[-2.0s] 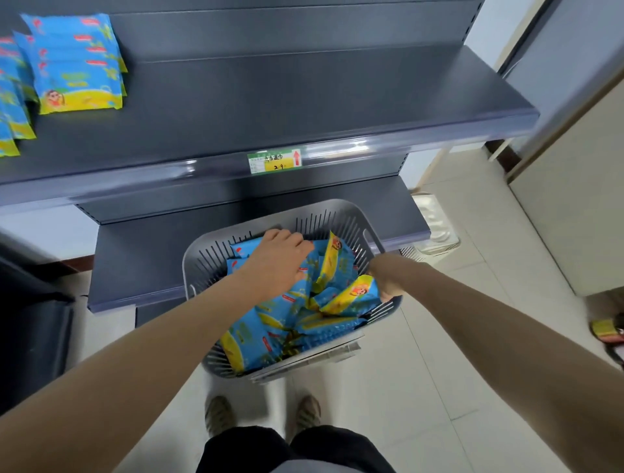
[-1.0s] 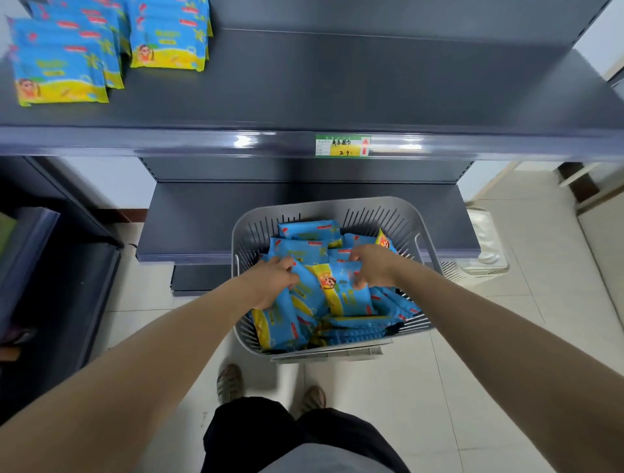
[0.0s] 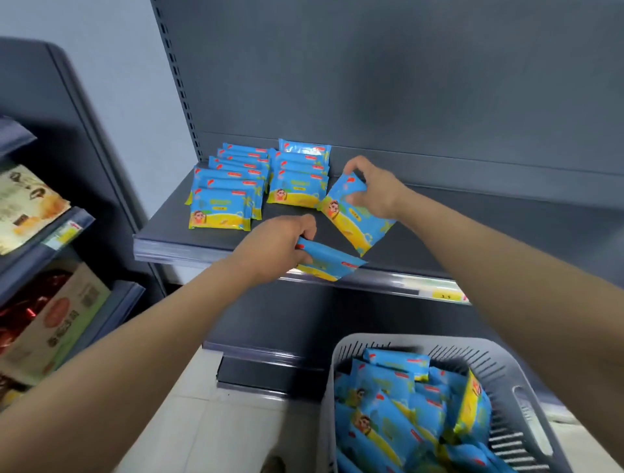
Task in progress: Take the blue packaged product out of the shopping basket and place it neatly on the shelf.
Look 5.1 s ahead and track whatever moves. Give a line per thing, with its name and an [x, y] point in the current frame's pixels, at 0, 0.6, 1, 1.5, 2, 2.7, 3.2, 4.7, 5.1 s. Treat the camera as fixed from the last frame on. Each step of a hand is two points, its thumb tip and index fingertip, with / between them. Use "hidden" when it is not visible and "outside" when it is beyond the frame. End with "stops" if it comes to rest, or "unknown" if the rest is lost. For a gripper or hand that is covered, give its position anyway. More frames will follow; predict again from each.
blue and yellow wipes pack: [358, 215] [303, 193] [302, 181] [302, 181] [302, 181] [302, 181] [302, 181] [302, 181] hidden
blue and yellow wipes pack: [327, 260] [281, 217] [288, 196] [299, 194] [306, 207] [306, 207] [306, 207] [306, 207] hidden
blue and yellow wipes pack: hidden hidden hidden hidden hidden outside [453, 434] [330, 223] [292, 195]
blue and yellow wipes pack: [385, 427] [385, 427] [385, 427] [385, 427] [385, 427] [385, 427] [394, 428] [317, 255] [280, 220]
left hand: [307, 260]/[301, 244] [273, 217]/[270, 202] [280, 196]/[277, 183] [288, 198]/[285, 169] [323, 185]/[320, 144] [483, 332]/[488, 274] [380, 429]/[392, 388] [294, 261]/[286, 248] [257, 222]/[252, 213]
right hand: [348, 197]/[347, 176] [303, 183]/[293, 176] [300, 175]/[294, 167] [322, 149]/[316, 144] [358, 153]/[364, 131] [514, 305]/[509, 264] [434, 397]/[422, 372] [339, 212]/[341, 208] [309, 193]/[314, 192]

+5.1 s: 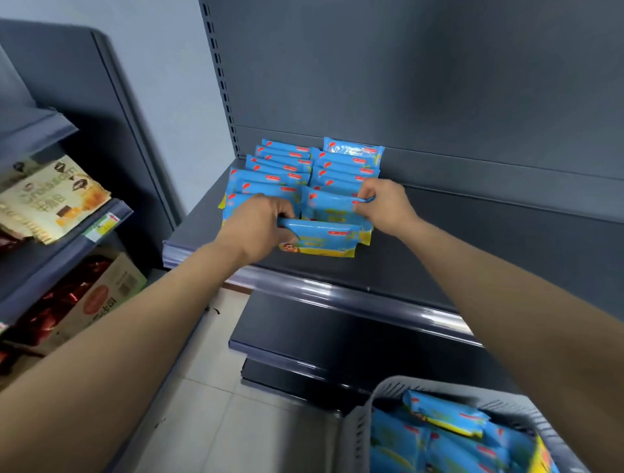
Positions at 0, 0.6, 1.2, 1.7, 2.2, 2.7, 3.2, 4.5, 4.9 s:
blue and yellow wipes pack: [336, 210] [350, 206] [350, 206] [350, 206] [350, 206] hidden hidden hidden hidden
blue and yellow wipes pack: [320, 238] [337, 218] [345, 250] stops
blue and yellow wipes pack: [445, 413] [445, 413] [445, 413] [445, 413] [445, 413] [445, 414] [483, 412] [358, 222] [318, 235]
blue and yellow wipes pack: [395, 436] [395, 436] [395, 436] [395, 436] [395, 436] [407, 441] [418, 411] [294, 252] [256, 228]
left hand: [294, 241]/[288, 231] [317, 214]/[313, 186] [363, 218]/[357, 181] outside outside/[510, 439] [434, 466]/[435, 432] outside/[451, 429] [273, 255]/[277, 235] [235, 222]/[238, 208]
right hand: [356, 206]/[362, 205] [384, 186]/[377, 177] [422, 217]/[423, 193] outside [566, 458]/[551, 417] [479, 440]/[472, 398] [529, 422]/[518, 405] [391, 220]/[384, 209] [342, 227]/[341, 215]

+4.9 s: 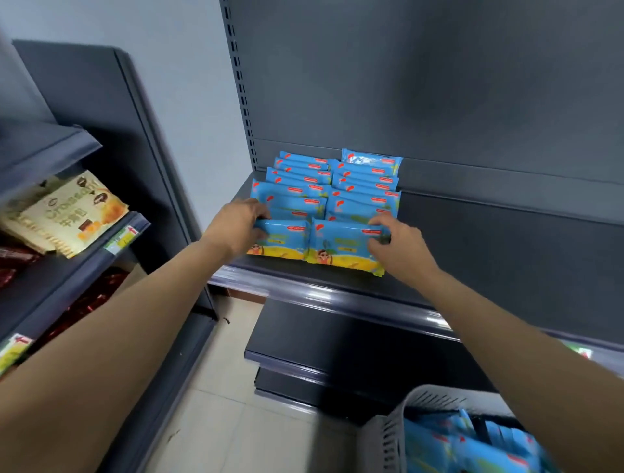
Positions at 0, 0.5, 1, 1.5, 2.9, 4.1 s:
blue and yellow wipes pack: [346, 246] [348, 233] [341, 258] stops
blue and yellow wipes pack: [281, 239] [291, 229] [284, 237] stops
blue and yellow wipes pack: outside outside outside outside outside [544, 249]
blue and yellow wipes pack: [490, 458] [490, 458] [490, 458] [490, 458] outside [495, 289]
left hand: [263, 234]/[265, 220] [278, 220]/[276, 203] [283, 245]/[282, 202] [426, 280]/[432, 240] outside/[471, 432] [474, 283]/[475, 266]
right hand: [370, 238]/[368, 225] [367, 233]/[375, 218] [381, 242]/[395, 212] [495, 270]/[509, 235] outside/[585, 469] [564, 248]/[561, 215]

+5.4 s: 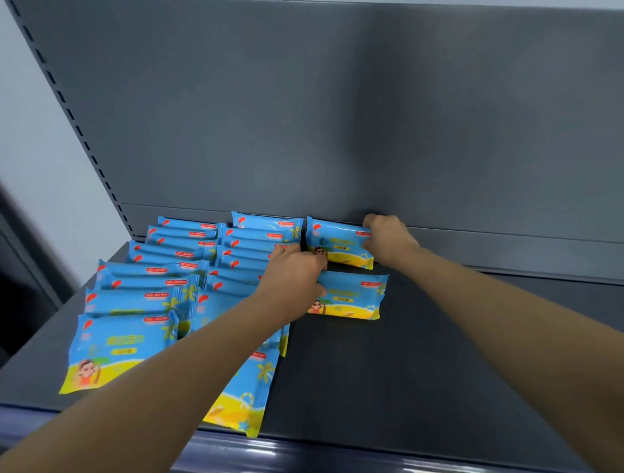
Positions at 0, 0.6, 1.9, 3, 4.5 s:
blue and yellow wipes pack: [348, 295] [352, 264] [404, 361] [404, 361] hidden
blue and yellow wipes pack: outside outside outside outside [347, 275]
blue and yellow wipes pack: hidden hidden outside outside [346, 338]
left hand: [327, 281]/[324, 262] [331, 250]/[323, 236] outside outside [328, 319]/[330, 294]
right hand: [372, 240]/[368, 230] [402, 229]/[392, 224] outside outside [358, 274]/[347, 253]

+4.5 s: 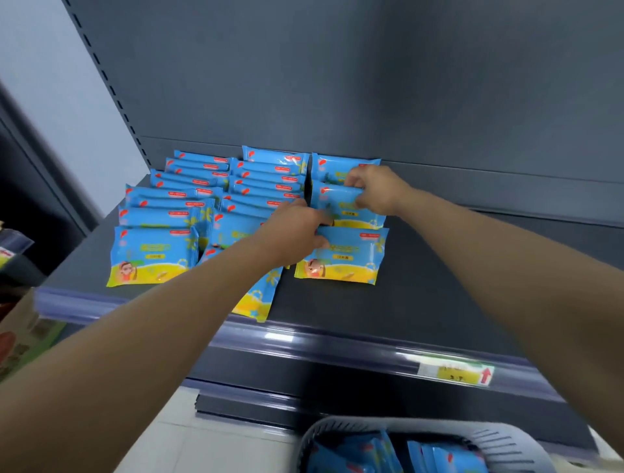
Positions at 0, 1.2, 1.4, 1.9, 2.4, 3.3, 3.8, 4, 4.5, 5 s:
blue and yellow wipes pack: [347, 206] [378, 233] [378, 233] [378, 233] [378, 233] [378, 233] [378, 233] [378, 233] hidden hidden
blue and yellow wipes pack: [342, 255] [361, 256] [361, 256] [361, 256] [361, 256] [361, 256] [361, 256] [361, 256] hidden hidden
blue and yellow wipes pack: hidden hidden hidden outside outside outside [505, 342] [443, 291] [354, 237] [354, 219]
blue and yellow wipes pack: hidden hidden hidden outside outside outside [411, 418] [372, 356] [333, 283] [336, 249]
left hand: [327, 237]/[330, 218] [409, 229]/[406, 175] [491, 287]/[506, 211] outside outside outside [361, 382]/[353, 362] [330, 336]/[324, 322] [314, 276]/[312, 262] [325, 237]/[319, 218]
right hand: [357, 204]/[348, 185] [486, 218]/[484, 182] [606, 258]/[613, 208] outside/[592, 463] outside [526, 472]/[521, 443] [480, 284]/[464, 259] [432, 269]/[404, 209] [358, 233]/[362, 224] [367, 192]/[356, 184]

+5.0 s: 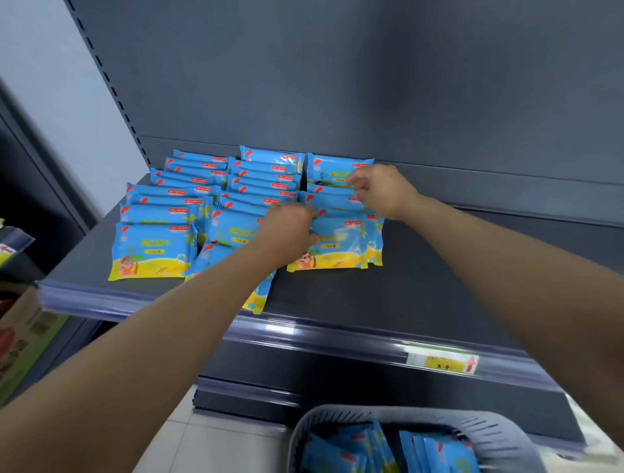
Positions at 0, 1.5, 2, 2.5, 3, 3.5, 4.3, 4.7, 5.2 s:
blue and yellow wipes pack: outside outside outside outside outside [515, 404] [344, 241] [378, 255] [378, 255]
blue and yellow wipes pack: [334, 466] [334, 466] [346, 472] [333, 460] outside [362, 375] [313, 271] [346, 266] [368, 291]
left hand: [319, 232]/[313, 214] outside/[458, 418] outside/[351, 471] outside outside [375, 382]/[365, 372] [311, 265]/[319, 247] [351, 256]/[358, 228] [384, 267]/[390, 232]
right hand: [360, 190]/[349, 182] [513, 452]/[503, 404] outside outside outside [475, 360]/[462, 309] [339, 235]/[332, 215] [388, 209]/[379, 201] [436, 259]/[434, 226]

